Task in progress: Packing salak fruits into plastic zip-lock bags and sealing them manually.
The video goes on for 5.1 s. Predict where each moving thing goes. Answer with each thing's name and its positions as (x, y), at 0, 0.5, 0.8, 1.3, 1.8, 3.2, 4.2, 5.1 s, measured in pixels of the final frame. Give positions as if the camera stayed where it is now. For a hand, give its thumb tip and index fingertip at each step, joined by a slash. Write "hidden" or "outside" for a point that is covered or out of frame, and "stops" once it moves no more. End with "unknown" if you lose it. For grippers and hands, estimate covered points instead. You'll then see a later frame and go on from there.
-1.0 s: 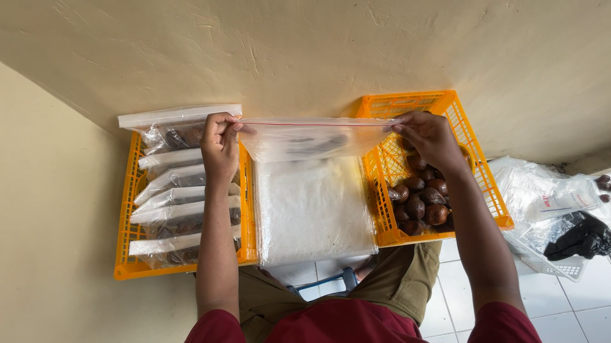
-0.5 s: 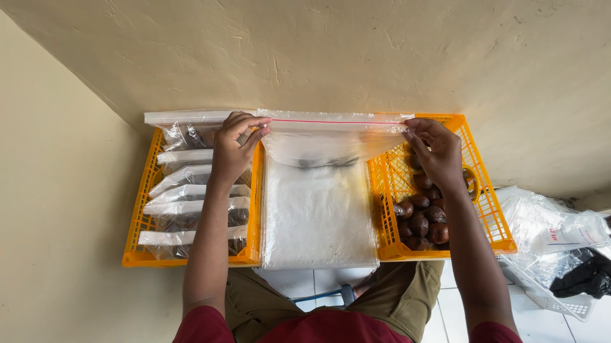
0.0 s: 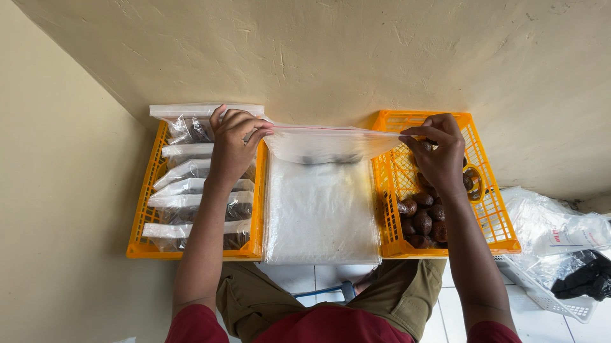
clear zip-lock bag of salak fruits: (330, 146) (333, 148) (332, 151) (332, 153) (330, 151) (333, 146) (332, 182) (331, 187)
left hand: (271, 129)/(270, 126) (268, 131)/(276, 128) (278, 140)/(280, 134) (274, 145)/(277, 140) (274, 138)/(281, 138) (284, 138)/(290, 124) (277, 164)/(286, 163) (275, 172)/(285, 161)
right hand: (407, 133)/(408, 131) (410, 135)/(405, 128) (407, 141)/(401, 135) (400, 143)/(398, 138) (405, 143)/(400, 137) (388, 138)/(388, 124) (393, 166)/(387, 164) (389, 175)/(382, 164)

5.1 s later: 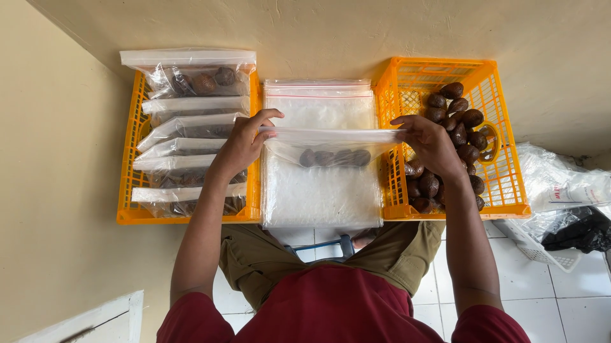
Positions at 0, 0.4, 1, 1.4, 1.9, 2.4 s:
left hand: (271, 132)/(281, 119) (283, 150)/(286, 137) (270, 144)/(291, 133) (286, 152)/(294, 143) (287, 144)/(291, 144) (299, 145)/(301, 145)
right hand: (400, 135)/(392, 122) (389, 151)/(386, 135) (393, 134)/(378, 126) (380, 152)/(376, 148) (362, 152)/(358, 148) (363, 151)/(358, 140)

